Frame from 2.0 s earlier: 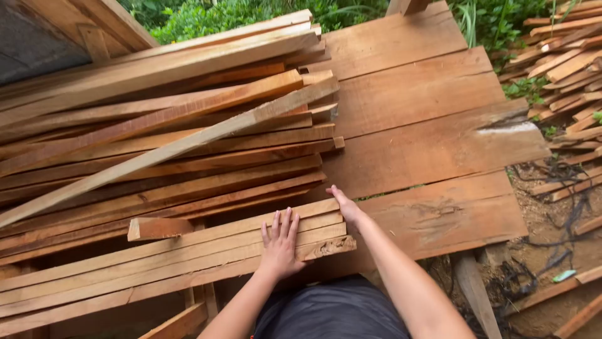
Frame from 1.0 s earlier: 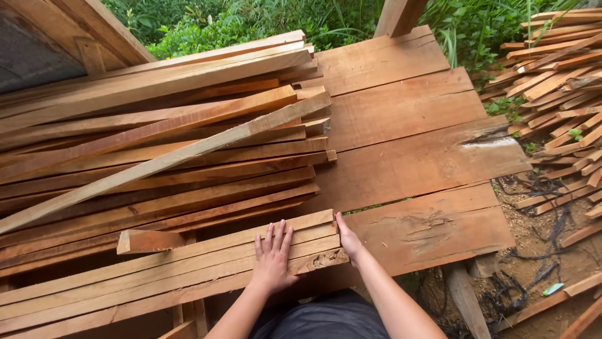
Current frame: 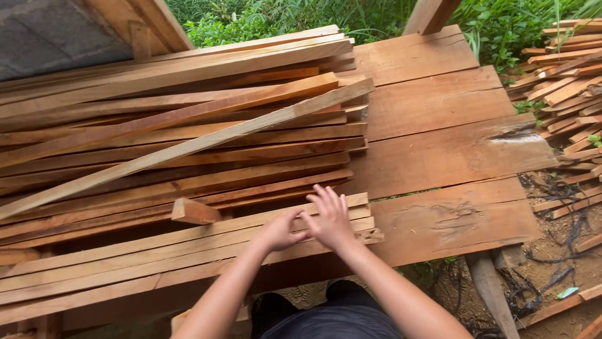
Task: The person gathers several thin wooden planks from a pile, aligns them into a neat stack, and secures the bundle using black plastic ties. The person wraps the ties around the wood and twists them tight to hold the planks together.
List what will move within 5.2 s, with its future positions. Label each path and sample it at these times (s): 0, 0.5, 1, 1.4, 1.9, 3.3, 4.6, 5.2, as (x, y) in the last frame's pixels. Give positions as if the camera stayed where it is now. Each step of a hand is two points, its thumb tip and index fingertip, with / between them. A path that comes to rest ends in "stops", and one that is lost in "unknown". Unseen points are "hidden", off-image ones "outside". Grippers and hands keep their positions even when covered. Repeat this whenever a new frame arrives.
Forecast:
bundle of thin pale wooden planks: (132, 266) (89, 270) (72, 272) (61, 281) (48, 285) (93, 267) (66, 292) (69, 295)
left hand: (310, 236)/(303, 214) (189, 281)/(175, 233) (173, 281)/(167, 241) (130, 293)/(115, 258) (85, 303)/(74, 266) (104, 289)/(118, 301) (70, 306)/(107, 297) (99, 303)/(126, 305)
right hand: (304, 215)/(312, 196) (239, 254)/(254, 222) (234, 250)/(247, 228) (146, 266)/(166, 240) (109, 302)/(102, 260) (83, 271)/(128, 238) (87, 285)/(136, 254) (77, 282)/(114, 257)

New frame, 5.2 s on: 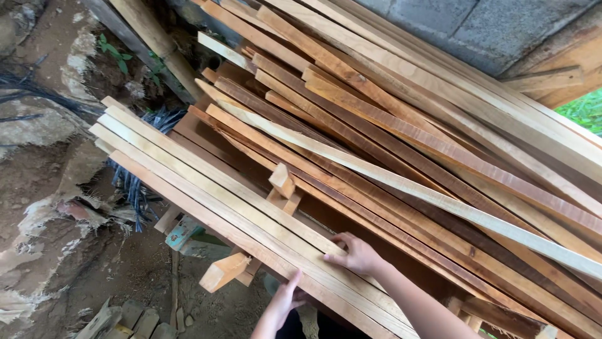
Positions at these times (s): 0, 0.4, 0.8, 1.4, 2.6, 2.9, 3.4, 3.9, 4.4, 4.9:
bundle of thin pale wooden planks: (340, 286) (325, 272) (318, 272) (314, 265) (296, 260) (297, 259) (312, 264) (304, 265) stops
left hand: (300, 270)/(297, 274) (198, 253)/(214, 250) (193, 207)/(218, 203) (202, 204)/(225, 202) (192, 220)/(213, 216) (204, 218)/(219, 214) (204, 216)/(218, 215) (200, 217)/(215, 214) (188, 210)/(205, 205) (169, 189)/(184, 191)
right hand: (324, 259)/(335, 240) (248, 222)/(259, 197) (215, 183)/(245, 180) (214, 178)/(234, 188) (219, 190)/(245, 185) (206, 190)/(233, 171) (224, 201)/(247, 192) (220, 200)/(237, 194) stops

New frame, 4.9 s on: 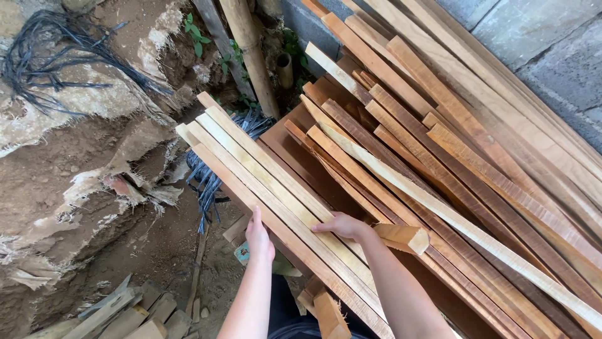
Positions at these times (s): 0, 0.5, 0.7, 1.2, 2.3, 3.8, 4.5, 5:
bundle of thin pale wooden planks: (397, 318) (398, 318) (399, 320) (393, 318) (387, 311) (375, 303) stops
left hand: (254, 208)/(261, 208) (267, 217)/(269, 216) (267, 218)/(268, 217) (278, 216)/(261, 219) (279, 220)/(265, 228) stops
right hand: (312, 230)/(318, 221) (312, 229)/(320, 220) (313, 230)/(318, 221) (310, 226)/(330, 215) (307, 213)/(324, 215) (267, 191)/(287, 180) (273, 197)/(293, 183) (273, 198)/(293, 185)

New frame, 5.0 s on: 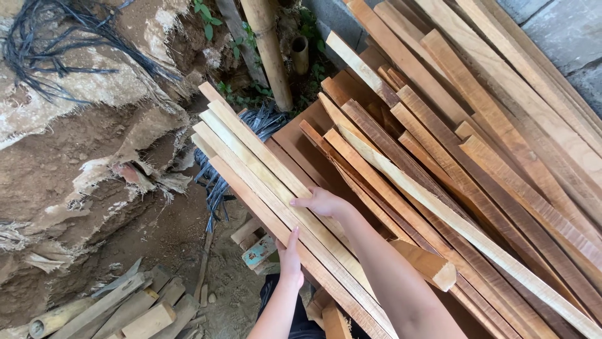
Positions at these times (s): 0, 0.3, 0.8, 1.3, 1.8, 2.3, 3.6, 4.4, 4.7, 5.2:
bundle of thin pale wooden planks: (398, 326) (400, 325) (396, 326) outside outside outside outside outside outside outside
left hand: (295, 230)/(282, 230) (295, 230)/(280, 231) (285, 227)/(282, 229) (295, 229)/(258, 229) (354, 294)/(343, 239) (383, 268)/(364, 241) outside outside outside outside
right hand: (291, 204)/(311, 188) (303, 198)/(314, 193) (311, 206)/(317, 213) (322, 236)/(336, 211) outside/(428, 319) outside/(449, 331) outside outside outside outside

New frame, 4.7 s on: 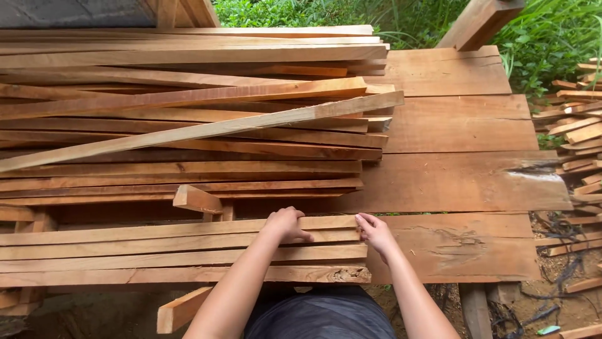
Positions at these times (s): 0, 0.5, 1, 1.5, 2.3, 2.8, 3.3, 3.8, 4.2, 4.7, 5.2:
bundle of thin pale wooden planks: (122, 254) (119, 261) (121, 260) (122, 254) (125, 259) (125, 260) (126, 260) (133, 256) (133, 255) (133, 251) (100, 257)
left hand: (313, 242)/(302, 214) (314, 251)/(302, 218) (315, 251)/(305, 220) (325, 248)/(310, 215) (330, 282)/(337, 258) (338, 268)/(322, 218) (337, 273)/(324, 220) (338, 267)/(323, 217) (340, 240)/(322, 216) (336, 228)/(319, 219) (263, 232)/(259, 223)
right hand: (357, 217)/(357, 215) (346, 231)/(348, 219) (347, 233)/(347, 220) (363, 212)/(349, 213) (367, 211)/(353, 210) (374, 261)/(363, 259) (358, 269)/(354, 263) (377, 217)/(368, 209) (376, 214)/(365, 208) (367, 214)/(360, 206) (260, 232)/(267, 217)

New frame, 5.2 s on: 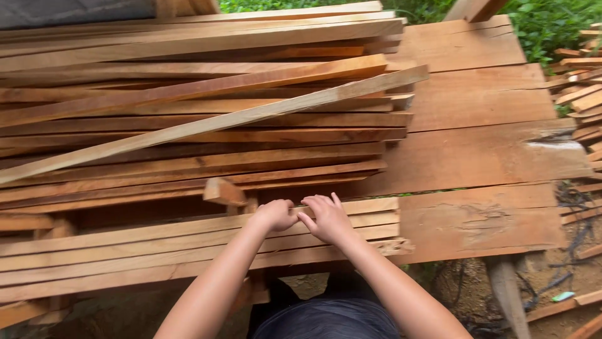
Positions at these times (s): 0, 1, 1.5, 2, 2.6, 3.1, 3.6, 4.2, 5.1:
bundle of thin pale wooden planks: (146, 252) (133, 258) (126, 257) (105, 260) (139, 258) (142, 244) (123, 242) (147, 245) (62, 252)
left hand: (299, 217)/(291, 210) (187, 239)/(181, 225) (131, 230)/(124, 231) (103, 265)/(97, 241) (69, 263)/(104, 260) (73, 249)/(106, 247) (77, 239)/(107, 234) (78, 248)/(108, 251) (77, 327)/(93, 324)
right hand: (301, 216)/(304, 200) (228, 242)/(249, 222) (130, 241)/(168, 234) (116, 242)/(132, 229) (214, 259)/(220, 251) (216, 248)/(217, 241) (93, 273)/(112, 220) (95, 234)/(143, 220) (6, 277)/(1, 266)

